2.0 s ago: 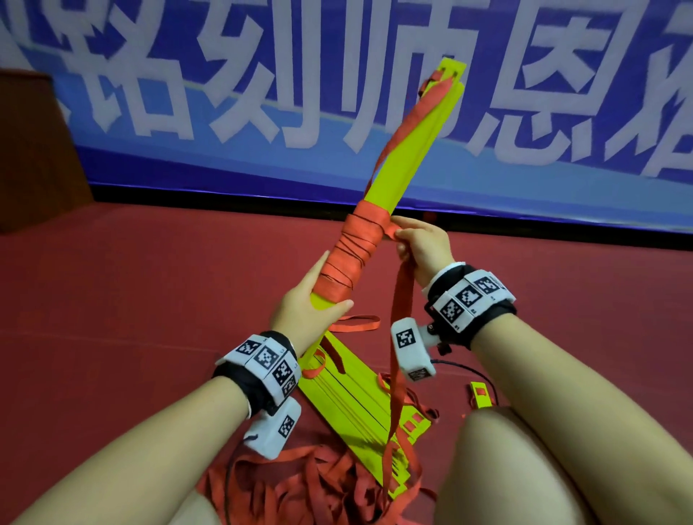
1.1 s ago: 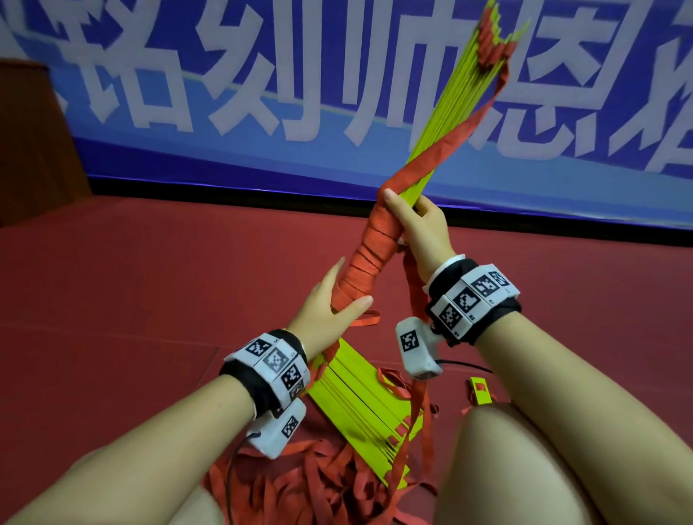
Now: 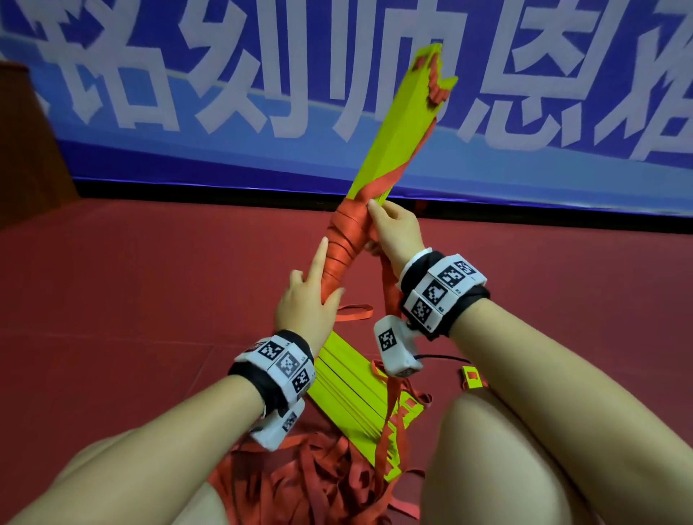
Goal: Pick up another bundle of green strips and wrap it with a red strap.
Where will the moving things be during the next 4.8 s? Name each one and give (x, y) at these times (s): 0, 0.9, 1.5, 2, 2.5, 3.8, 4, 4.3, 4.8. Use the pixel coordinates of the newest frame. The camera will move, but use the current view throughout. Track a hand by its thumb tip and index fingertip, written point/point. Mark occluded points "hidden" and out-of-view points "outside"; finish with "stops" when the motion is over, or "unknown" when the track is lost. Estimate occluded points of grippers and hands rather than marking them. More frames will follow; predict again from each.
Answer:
bundle of yellow-green strips: (354, 217) (351, 226) (359, 246) (329, 236) (313, 244) (316, 237) (315, 234) (330, 234) (326, 230)
long red strap: (391, 292) (380, 303) (371, 304) (366, 305) (366, 304) (356, 299) (364, 302) (374, 295) (346, 307)
left hand: (342, 287)/(322, 237) (333, 300)/(314, 246) (326, 282)/(318, 247) (320, 272)/(314, 238) (321, 275)/(296, 228) (325, 280)/(300, 238) (321, 280)/(298, 235) (331, 284)/(310, 234) (325, 282)/(297, 234)
right hand: (371, 200)/(369, 218) (352, 214)/(351, 217) (364, 230)/(376, 227) (328, 230)/(337, 198) (322, 229)/(324, 216) (330, 240)/(328, 248) (337, 255)/(335, 261) (354, 227)/(355, 235) (320, 203)/(321, 222)

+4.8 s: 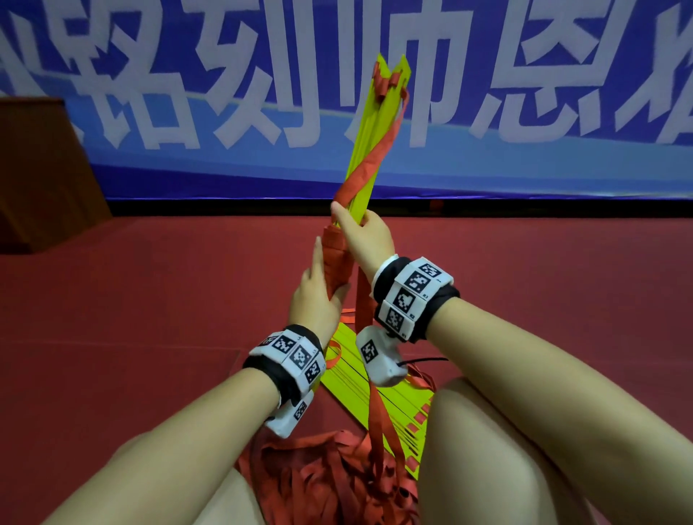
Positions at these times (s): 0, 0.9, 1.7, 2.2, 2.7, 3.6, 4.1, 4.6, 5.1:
bundle of yellow-green strips: (342, 232) (343, 225) (356, 230) (339, 221) (328, 224) (362, 231) (336, 237) (345, 234) (361, 243)
long red strap: (365, 303) (386, 293) (379, 305) (385, 302) (382, 293) (395, 292) (379, 295) (390, 289) (387, 298)
left hand: (344, 281)/(316, 237) (349, 281)/(328, 261) (342, 286)/(323, 253) (345, 283)/(319, 241) (329, 279)/(300, 236) (360, 285)/(324, 247) (349, 290)/(321, 241) (350, 286)/(319, 237) (361, 289)/(338, 242)
right hand: (336, 206)/(337, 224) (354, 211)/(359, 228) (345, 209)/(387, 188) (344, 207)/(348, 186) (353, 234)/(351, 237) (372, 206)/(369, 207) (350, 219)/(346, 224) (363, 220)/(359, 222) (360, 218)/(384, 187)

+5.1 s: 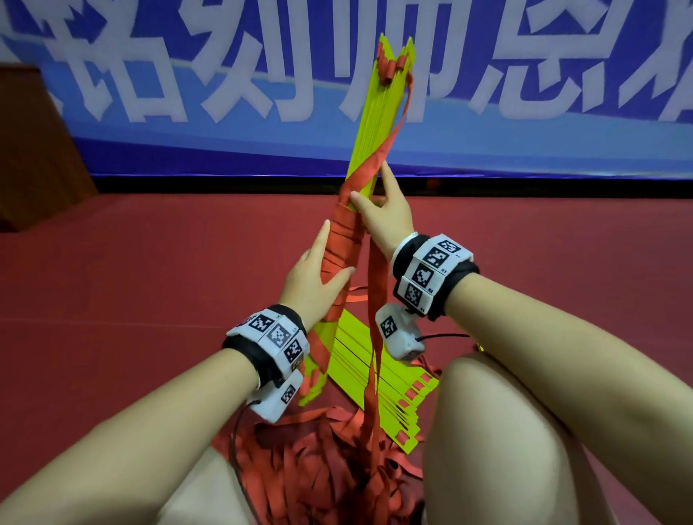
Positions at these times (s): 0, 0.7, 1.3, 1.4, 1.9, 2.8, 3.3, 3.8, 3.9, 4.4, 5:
bundle of yellow-green strips: (351, 219) (338, 213) (336, 215) (336, 214) (361, 209) (331, 213) (341, 224) (336, 219) (337, 219) (342, 226) (351, 223)
left hand: (351, 266)/(327, 217) (348, 260)/(328, 225) (344, 258)/(308, 223) (340, 255)/(303, 220) (351, 266)/(330, 226) (328, 256)/(308, 205) (343, 264)/(310, 227) (348, 277)/(325, 237) (344, 276)/(321, 237) (343, 289)/(320, 246) (356, 273)/(328, 229)
right hand: (349, 192)/(376, 159) (359, 189)/(354, 203) (364, 201)/(363, 200) (352, 193)/(360, 197) (357, 176)/(375, 162) (349, 181)/(345, 191) (358, 187)/(351, 185) (349, 183)/(342, 189) (351, 188)/(353, 187) (345, 183)/(353, 192) (353, 192)/(356, 172)

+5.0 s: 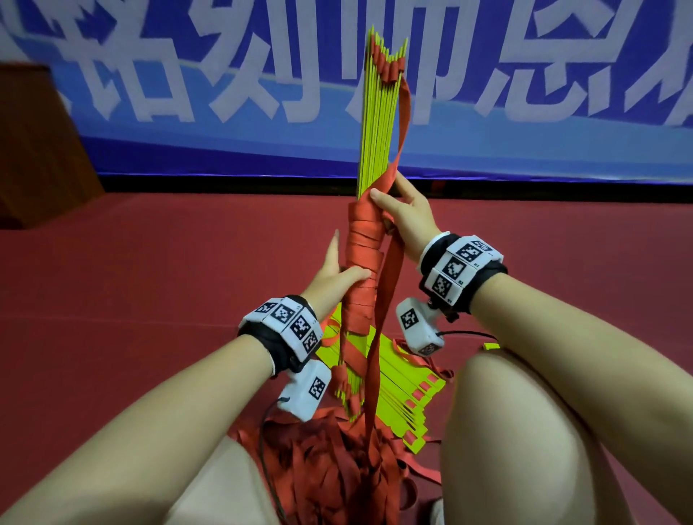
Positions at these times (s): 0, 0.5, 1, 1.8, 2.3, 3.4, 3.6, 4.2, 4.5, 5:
bundle of yellow-green strips: (366, 223) (357, 227) (357, 227) (359, 225) (351, 241) (340, 234) (341, 249) (341, 232) (337, 230) (336, 246)
long red strap: (390, 276) (415, 284) (389, 277) (388, 288) (393, 285) (385, 288) (377, 293) (372, 286) (386, 285) (371, 298)
left hand: (370, 272)/(342, 229) (365, 283)/(344, 236) (362, 275)/(328, 219) (352, 277)/(356, 255) (352, 271)/(334, 225) (347, 268)/(324, 224) (353, 265)/(319, 223) (357, 265)/(327, 222) (360, 268)/(321, 218) (348, 267)/(310, 224)
right hand: (369, 192)/(372, 173) (364, 206)/(365, 221) (384, 201)/(378, 204) (361, 199)/(361, 196) (369, 204)/(364, 208) (350, 198)/(345, 190) (349, 197)/(360, 179) (347, 197)/(346, 199) (347, 199)/(372, 160) (323, 211)/(341, 197)

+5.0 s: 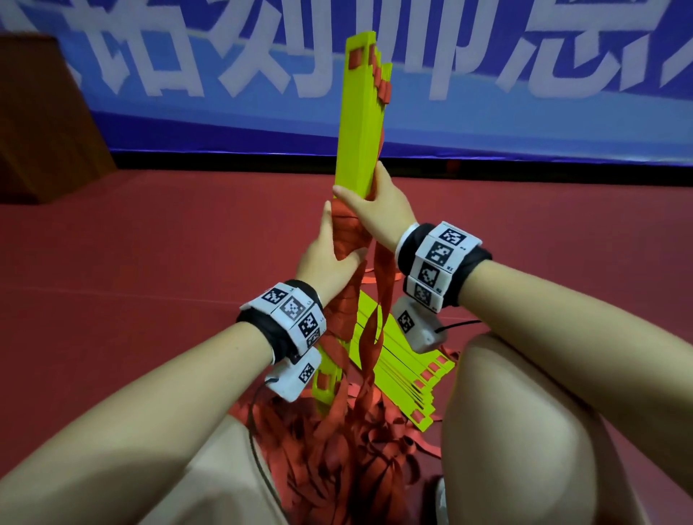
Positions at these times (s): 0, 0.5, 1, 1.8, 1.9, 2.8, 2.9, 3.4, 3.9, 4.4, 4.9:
bundle of yellow-green strips: (350, 222) (362, 215) (348, 218) (356, 218) (355, 221) (343, 211) (337, 212) (346, 232) (371, 211) (353, 200) (356, 217)
long red strap: (384, 276) (395, 265) (409, 274) (401, 265) (400, 266) (396, 266) (399, 266) (382, 269) (395, 268) (395, 256) (401, 254)
left hand: (362, 243)/(323, 198) (379, 255)/(368, 227) (373, 244)/(342, 202) (369, 251)/(333, 194) (371, 249)/(332, 192) (362, 234)/(329, 187) (357, 233)/(319, 185) (346, 223)/(320, 186) (365, 227)/(351, 199) (379, 226)/(361, 219) (375, 237)/(353, 222)
right hand: (337, 184)/(356, 170) (366, 164)/(364, 146) (377, 199)/(376, 203) (382, 181)/(376, 180) (384, 170)/(379, 164) (362, 167)/(366, 184) (360, 187)/(356, 189) (347, 166)/(362, 170) (366, 154)/(388, 125) (358, 152)/(361, 147) (390, 192)/(377, 178)

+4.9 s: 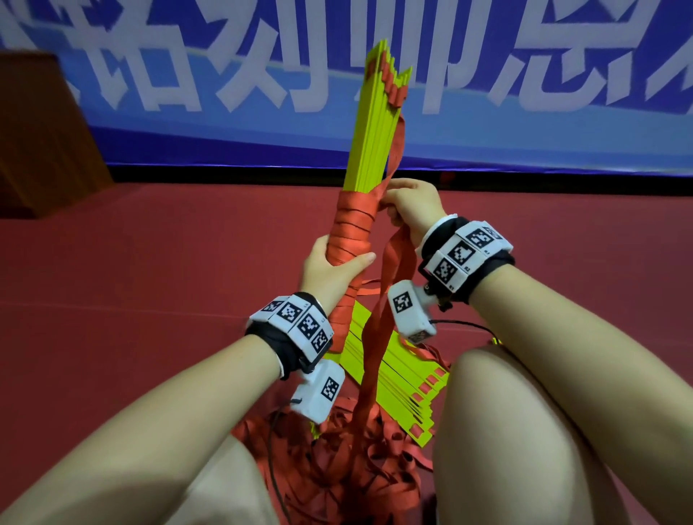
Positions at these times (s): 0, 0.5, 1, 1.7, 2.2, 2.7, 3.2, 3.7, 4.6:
bundle of yellow-green strips: (351, 233) (358, 227) (377, 237) (345, 239) (356, 240) (353, 234) (341, 245) (348, 246) (359, 229)
long red strap: (396, 268) (389, 281) (404, 276) (402, 274) (388, 276) (391, 262) (394, 263) (413, 260) (390, 263)
left hand: (370, 253)/(348, 237) (367, 259)/(335, 224) (353, 235)/(359, 214) (360, 240)/(331, 208) (344, 235)/(331, 201) (367, 251)/(347, 214) (361, 242)/(334, 197) (358, 252)/(331, 204) (356, 235)/(333, 207)
right hand: (385, 207)/(371, 194) (346, 179)/(401, 139) (369, 183)/(390, 155) (366, 193)/(361, 174) (359, 184)/(363, 186) (362, 175)/(356, 173) (372, 208)/(370, 212) (390, 199)/(387, 199) (369, 179)/(375, 146)

